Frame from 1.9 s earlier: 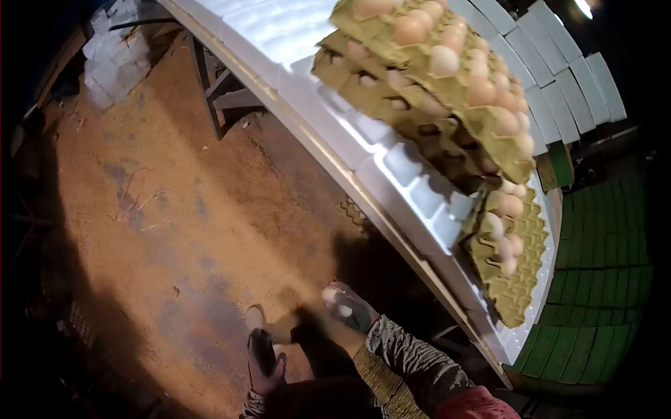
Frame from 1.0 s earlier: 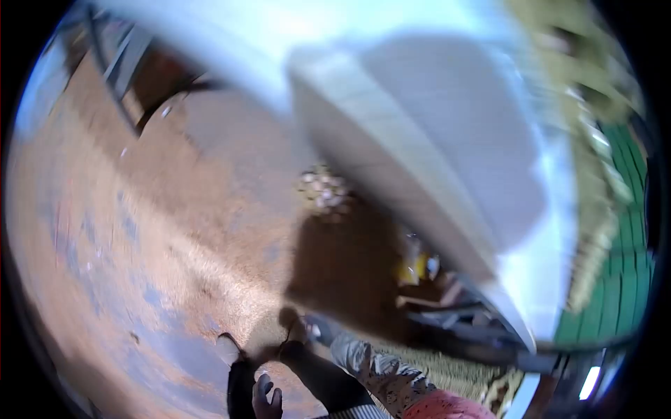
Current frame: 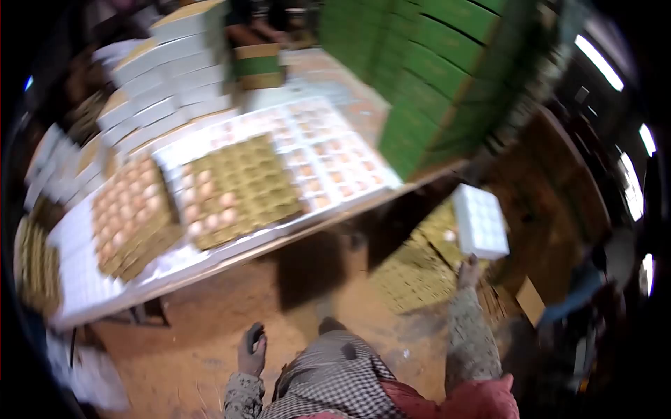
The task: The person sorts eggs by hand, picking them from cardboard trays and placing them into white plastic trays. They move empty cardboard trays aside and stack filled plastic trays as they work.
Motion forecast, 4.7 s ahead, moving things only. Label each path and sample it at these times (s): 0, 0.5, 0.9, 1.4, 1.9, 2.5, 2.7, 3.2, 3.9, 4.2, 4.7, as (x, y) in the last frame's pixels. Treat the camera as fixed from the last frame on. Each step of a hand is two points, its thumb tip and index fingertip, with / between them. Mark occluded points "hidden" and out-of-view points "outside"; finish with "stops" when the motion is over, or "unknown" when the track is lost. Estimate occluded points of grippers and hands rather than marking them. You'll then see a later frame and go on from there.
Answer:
handful of eggs: hidden (203, 220) (175, 193) (129, 147) hidden hidden hidden hidden hidden hidden hidden
handful of eggs: hidden (222, 199) (227, 201) (199, 175) (193, 136) hidden hidden hidden hidden hidden hidden
handful of eggs: hidden hidden hidden hidden hidden hidden hidden (158, 144) (152, 121) (162, 140) hidden
handful of eggs: hidden hidden hidden hidden hidden hidden (200, 172) (192, 176) (193, 179) (180, 148) hidden
left hand: (262, 338)/(257, 325) (211, 241)/(197, 214) (177, 193)/(178, 183) (129, 129)/(135, 135) (185, 152)/(187, 148) (182, 175)/(192, 168) (186, 173)/(196, 168) (166, 143)/(166, 146) (151, 124)/(157, 116) (158, 144)/(163, 136) (164, 157)/(164, 153)
right hand: (458, 260)/(461, 253) (231, 224)/(220, 209) (235, 209)/(225, 193) (199, 182)/(198, 166) (190, 145)/(190, 133) (194, 164)/(194, 155) (203, 176)/(201, 162) (200, 176)/(195, 169) (187, 197)/(186, 180) (182, 152)/(182, 143) (162, 140)/(165, 134)

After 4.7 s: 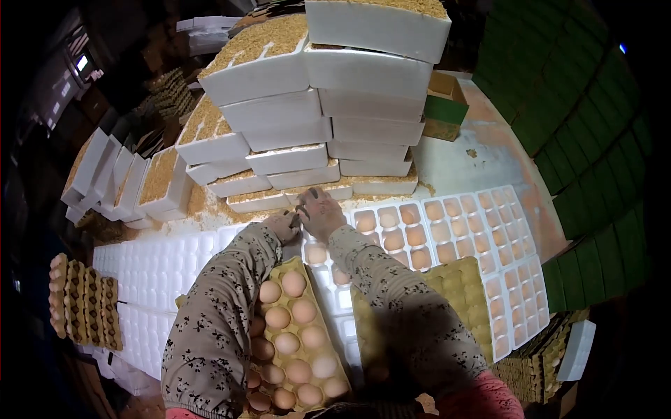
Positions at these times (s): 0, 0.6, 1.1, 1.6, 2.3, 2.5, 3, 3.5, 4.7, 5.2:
olive cardboard egg tray: (440, 304) (440, 304) (440, 304) (427, 322) (489, 207) (496, 215) stops
handful of eggs: hidden hidden hidden hidden hidden hidden (283, 403) (282, 354) hidden hidden
handful of eggs: hidden hidden hidden hidden hidden hidden (349, 373) (308, 313) (408, 271) hidden
left hand: (297, 229)/(294, 217) (219, 256)/(229, 245) (249, 348)/(258, 318) outside outside outside (287, 407)/(278, 392) (306, 387)/(300, 371) (362, 275)/(358, 243) (266, 307)/(272, 279)
right hand: (303, 215)/(307, 202) (381, 382)/(375, 372) (334, 315)/(330, 295) (501, 326)/(504, 307) (530, 225)/(541, 208) (443, 364)/(434, 355) (335, 385)/(326, 357) (319, 340)/(310, 321) (399, 276)/(402, 256) (291, 294)/(280, 275)

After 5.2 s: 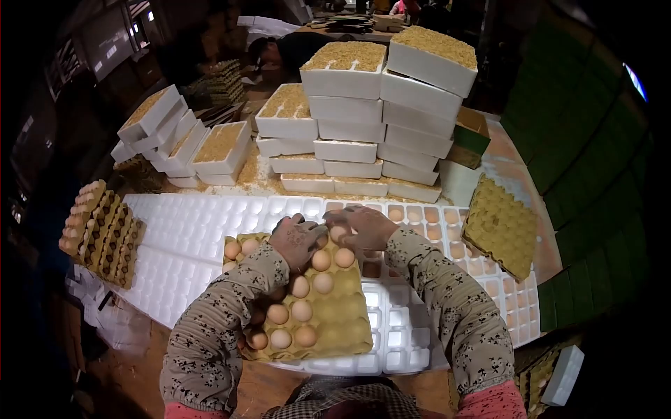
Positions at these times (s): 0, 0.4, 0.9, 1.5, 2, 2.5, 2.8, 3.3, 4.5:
handful of eggs: (318, 240) (270, 212) (307, 235) hidden hidden hidden hidden hidden hidden
handful of eggs: (339, 233) (348, 240) (406, 249) hidden hidden hidden hidden hidden hidden
handful of eggs: hidden hidden hidden hidden (272, 267) (242, 266) (303, 312) (425, 319) hidden
handful of eggs: hidden hidden hidden hidden (358, 258) (301, 273) (343, 270) (475, 293) hidden
left hand: (312, 252)/(323, 229) (270, 203)/(276, 194) (298, 244)/(307, 217) (404, 304)/(403, 290) (268, 266)/(278, 239) (233, 244)/(252, 247) (299, 325)/(305, 294) (415, 331)/(437, 302) (277, 359)/(276, 335)
right hand: (339, 240)/(333, 224) (348, 249)/(345, 233) (405, 254)/(400, 241) (435, 286)/(437, 273) (347, 271)/(342, 244) (304, 286)/(301, 265) (337, 297)/(346, 263) (467, 292)/(471, 285) (286, 321)/(283, 294)

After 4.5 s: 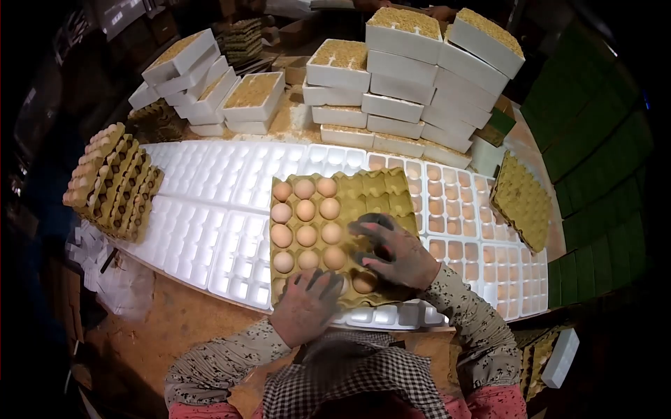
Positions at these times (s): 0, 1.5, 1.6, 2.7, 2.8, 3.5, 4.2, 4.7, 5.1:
handful of eggs: (335, 285) (461, 321) (477, 307) hidden hidden hidden hidden hidden hidden
handful of eggs: (367, 257) (494, 292) (496, 291) hidden hidden hidden hidden hidden hidden
handful of eggs: hidden hidden hidden (307, 289) (242, 265) (282, 295) hidden hidden hidden
handful of eggs: hidden hidden hidden (349, 252) (308, 257) (481, 283) (468, 282) hidden hidden
handful of eggs: hidden hidden hidden hidden hidden hidden (306, 294) (294, 288) (263, 252)
handful of eggs: hidden hidden hidden hidden hidden hidden (328, 187) (328, 187) (337, 172)
left hand: (335, 309)/(340, 279) (459, 338)/(469, 306) (474, 320)/(484, 296) (303, 302)/(303, 277) (254, 278)/(249, 257) (283, 302)/(284, 277) (423, 329)/(433, 312) (300, 307)/(296, 275) (282, 302)/(288, 278)
right hand: (363, 259)/(359, 230) (493, 292)/(498, 278) (493, 291)/(497, 277) (336, 259)/(333, 236) (314, 278)/(311, 250) (467, 298)/(484, 271) (464, 279)/(463, 269) (404, 234)/(405, 210) (330, 186)/(329, 160)

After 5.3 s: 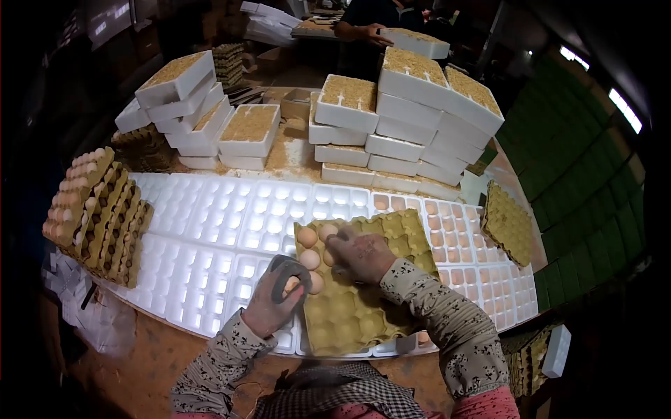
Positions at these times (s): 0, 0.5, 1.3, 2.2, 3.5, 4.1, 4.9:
olive cardboard egg tray: (367, 285) (367, 285) (367, 285) (367, 285) (365, 274) (499, 178) (511, 222)
handful of eggs: (292, 284) (302, 276) (322, 211) hidden hidden hidden hidden
handful of eggs: (333, 251) (335, 255) (345, 208) hidden hidden hidden hidden
left hand: (309, 291)/(308, 273) (310, 295)/(303, 258) (321, 210)/(321, 202) (268, 188)/(264, 173) (280, 197)/(290, 192) (491, 210)/(474, 192) (327, 265)/(301, 237)
right hand: (339, 268)/(337, 244) (346, 267)/(336, 249) (344, 214)/(353, 206) (317, 228)/(304, 210) (435, 294)/(452, 265) (456, 277)/(480, 249) (481, 215)/(494, 204)

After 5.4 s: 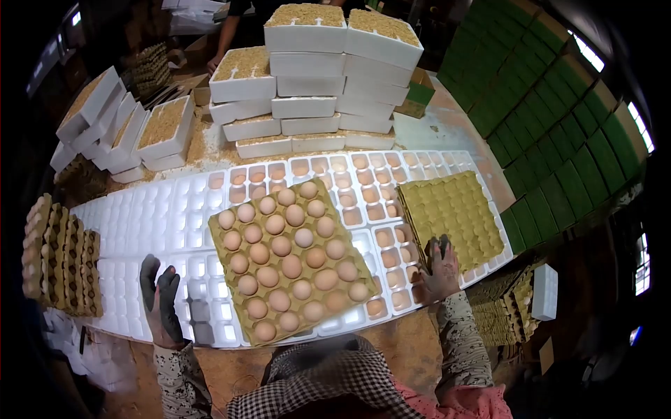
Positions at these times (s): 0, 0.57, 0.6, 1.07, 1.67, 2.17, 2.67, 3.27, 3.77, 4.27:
olive cardboard egg tray: (290, 262) (286, 261) (284, 258) (171, 263) (121, 277) stops
left hand: (163, 285)/(164, 264) (245, 270)/(233, 263) (248, 268)/(234, 264) (137, 310)/(138, 292) (120, 346)/(127, 340) (120, 307)/(113, 292) (135, 303)/(132, 288) (213, 229)/(215, 218) (219, 227)/(220, 208) (122, 245)/(123, 224)
right hand: (419, 269)/(432, 241) (328, 233)/(323, 229) (323, 239)/(322, 228) (190, 204)/(197, 195) (104, 263)/(104, 245) (147, 305)/(144, 282) (140, 265)/(143, 257) (236, 204)/(243, 195) (254, 168)/(264, 151) (140, 234)/(131, 221)

